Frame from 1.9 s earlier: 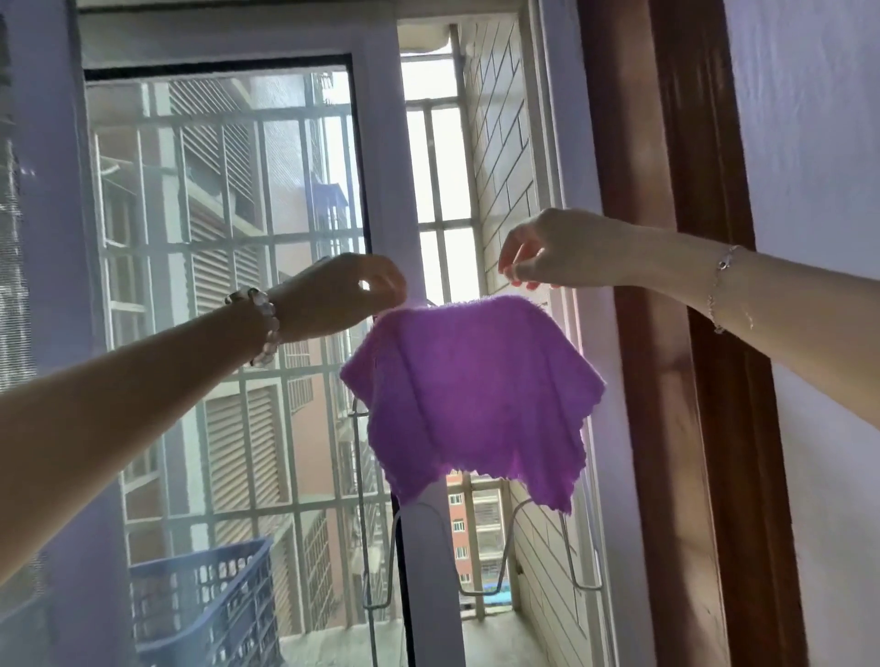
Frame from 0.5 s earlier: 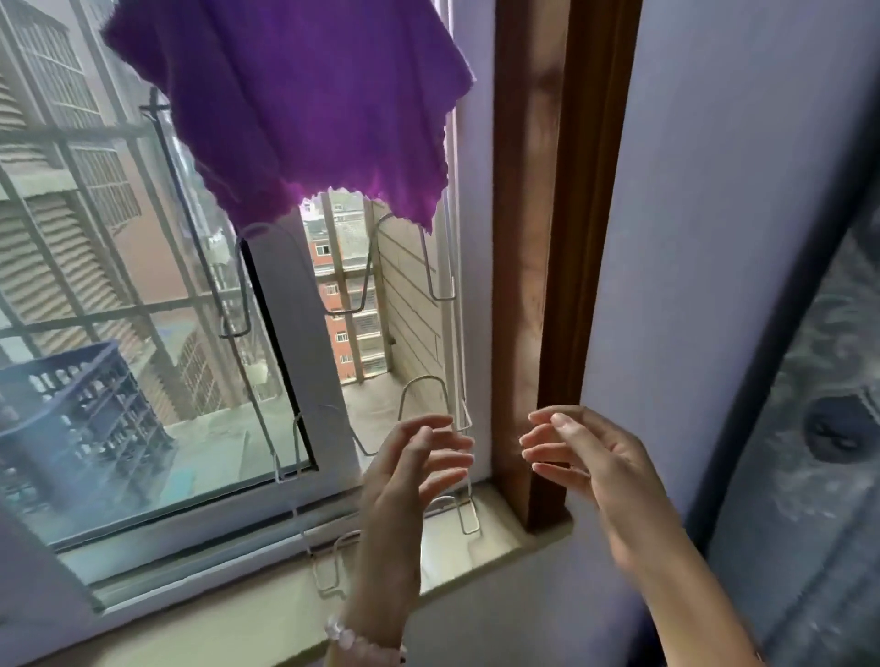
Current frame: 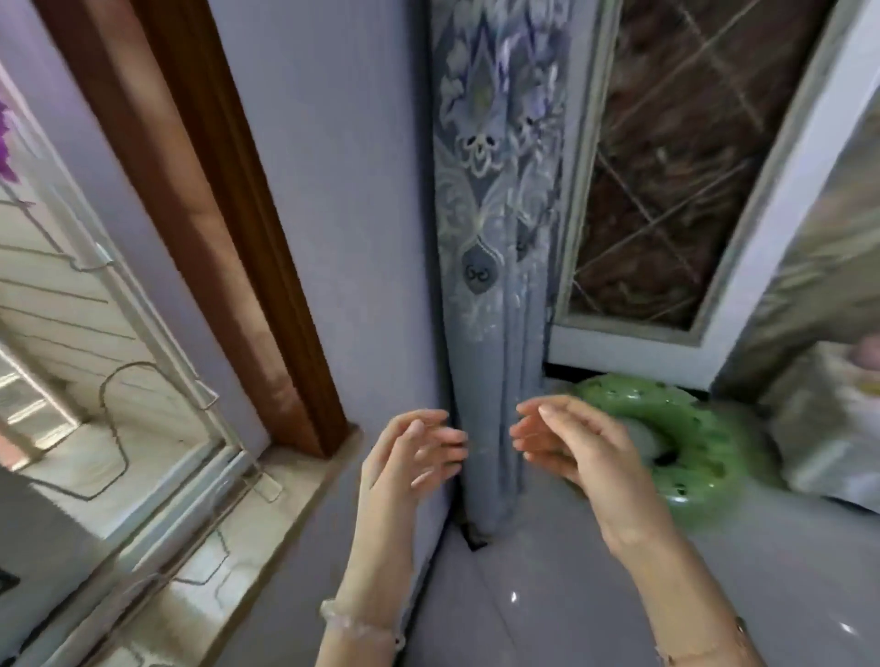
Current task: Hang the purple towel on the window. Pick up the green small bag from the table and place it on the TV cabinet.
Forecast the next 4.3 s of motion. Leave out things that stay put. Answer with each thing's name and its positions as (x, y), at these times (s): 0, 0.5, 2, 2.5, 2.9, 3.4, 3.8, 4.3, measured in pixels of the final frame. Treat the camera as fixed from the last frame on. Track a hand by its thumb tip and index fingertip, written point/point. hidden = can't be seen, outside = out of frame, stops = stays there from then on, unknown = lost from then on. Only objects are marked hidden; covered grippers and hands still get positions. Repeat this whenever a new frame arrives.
left hand: (423, 423)/(449, 421) outside outside outside outside outside outside outside
right hand: (539, 408)/(516, 415) outside outside outside outside outside outside unknown

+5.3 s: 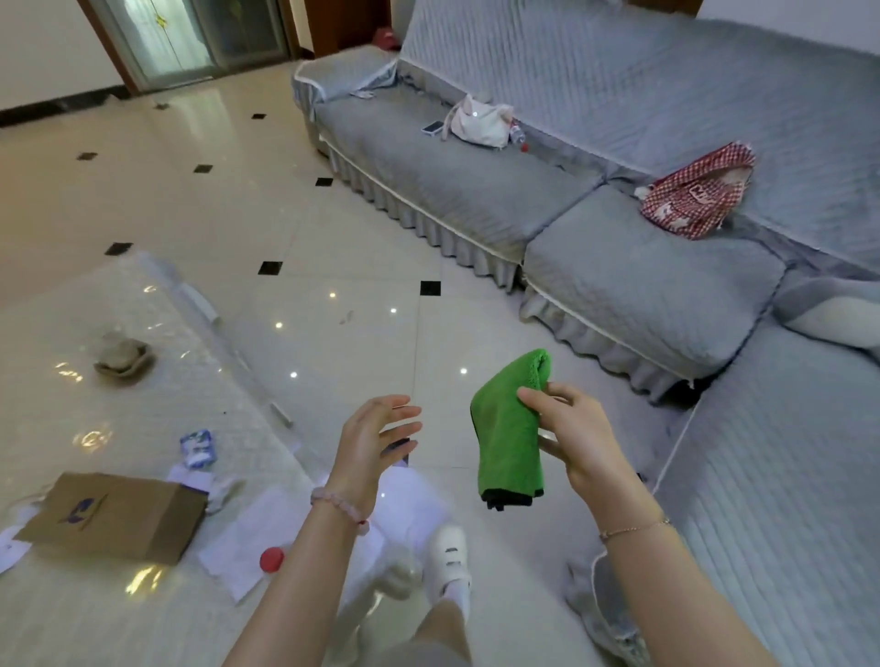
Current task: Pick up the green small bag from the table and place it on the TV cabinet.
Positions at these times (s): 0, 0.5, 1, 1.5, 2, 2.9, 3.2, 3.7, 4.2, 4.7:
green cloth with black trim: (509, 429) (426, 267) (340, 174) (281, 131) (190, 95) (71, 78) (6, 80) outside outside outside
left hand: (396, 404)/(411, 401) (348, 252)/(361, 249) (282, 173)/(291, 172) (220, 126)/(228, 127) (127, 90)/(136, 90) outside/(9, 65) outside outside outside outside
right hand: (518, 389)/(521, 388) (430, 242)/(433, 243) (338, 153)/(337, 152) (271, 110)/(273, 108) (182, 77)/(184, 76) (55, 60)/(60, 62) outside outside outside outside

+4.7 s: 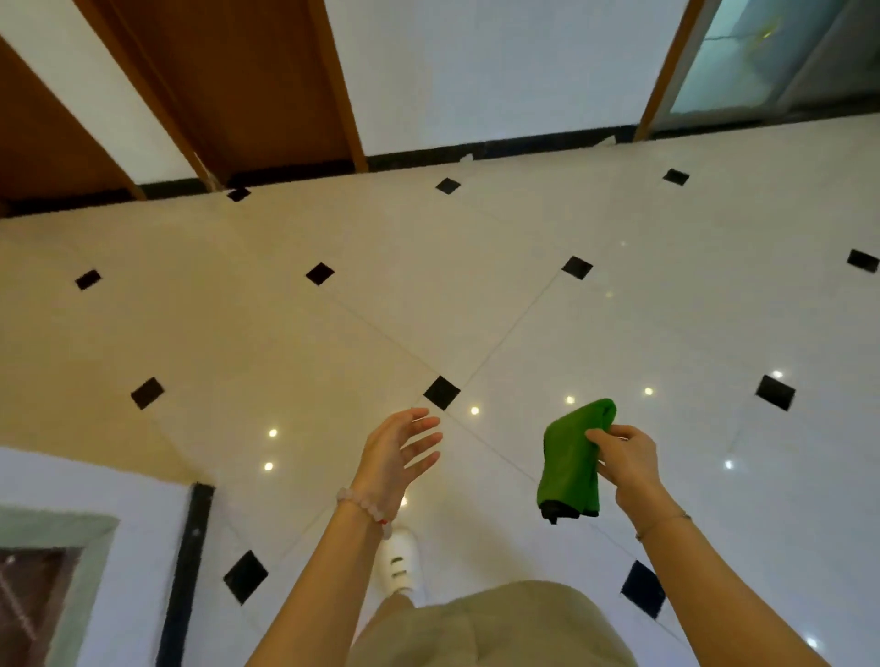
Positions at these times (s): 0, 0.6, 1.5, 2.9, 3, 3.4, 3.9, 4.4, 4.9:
green cloth with black trim: (572, 461) (523, 428) (508, 409) (499, 351) (487, 339) (487, 324) (453, 274) (466, 278) (471, 281)
left hand: (417, 414)/(431, 413) (409, 310)/(420, 318) (450, 333)/(452, 338) (469, 348)/(472, 351) (466, 345)/(471, 347) (477, 330)/(482, 320) (456, 288)/(451, 280) (467, 294)/(472, 282) (474, 300)/(478, 290)
right hand: (588, 433)/(600, 430) (543, 411)/(557, 419) (484, 415)/(492, 413) (483, 356)/(490, 349) (478, 344)/(482, 336) (490, 346)/(491, 338) (484, 324)/(485, 316) stops

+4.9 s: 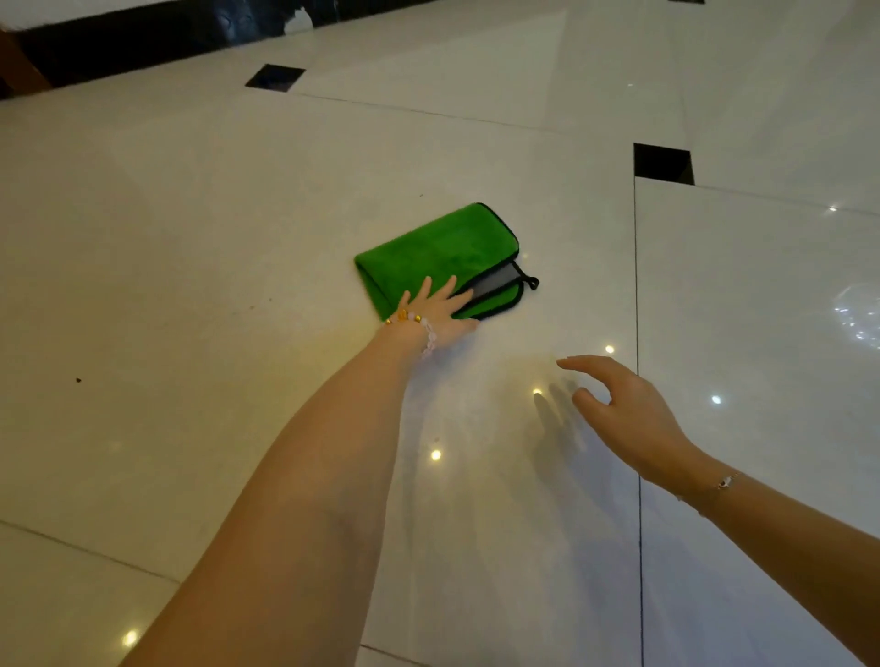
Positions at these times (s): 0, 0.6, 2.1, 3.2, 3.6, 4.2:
green cloth with black trim: (441, 264) (238, 332) (295, 312) (356, 269) (298, 312) (397, 441)
left hand: (475, 318)/(468, 287) (297, 373)/(282, 342) (347, 360)/(328, 332) (398, 319)/(388, 289) (348, 379)/(333, 338) (263, 436)/(288, 427)
right hand: (571, 384)/(557, 355) (480, 408)/(466, 370) (568, 369)/(542, 374) (518, 380)/(491, 392) (501, 372)/(472, 386) (396, 515)/(381, 490)

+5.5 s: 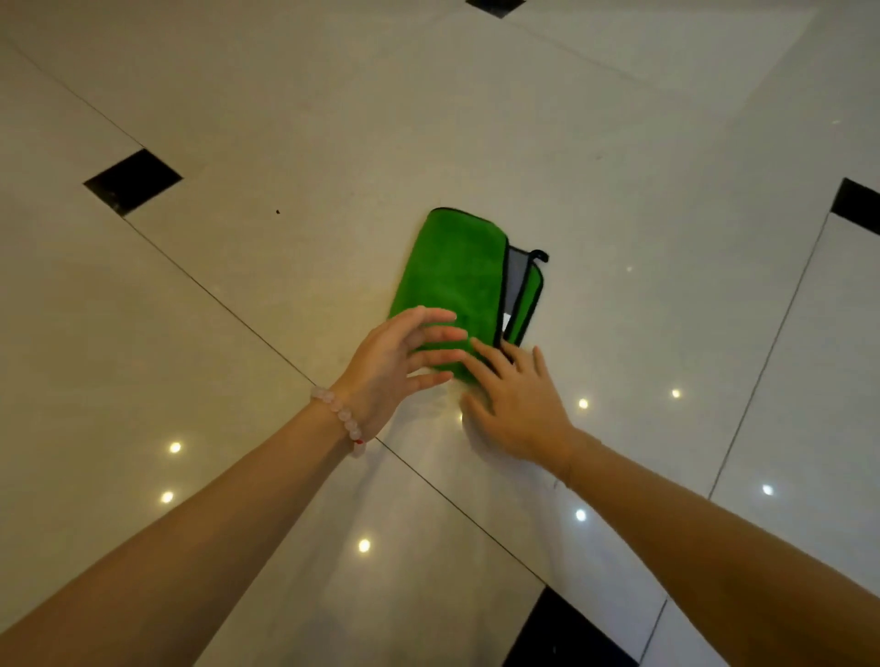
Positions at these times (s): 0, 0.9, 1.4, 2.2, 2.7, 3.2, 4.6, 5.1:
green cloth with black trim: (465, 290) (612, 352) (624, 359) (561, 194) (513, 102) (438, 103) outside hidden
left hand: (428, 309)/(457, 318) (522, 356)/(550, 370) (614, 303)/(641, 325) (454, 136)/(478, 146) (418, 54)/(439, 58) (387, 84)/(406, 89) outside unknown
right hand: (462, 397)/(459, 358) (584, 437)/(591, 383) (564, 440)/(592, 397) (513, 249)/(540, 229) (478, 147)/(494, 131) (428, 165)/(429, 151) outside unknown

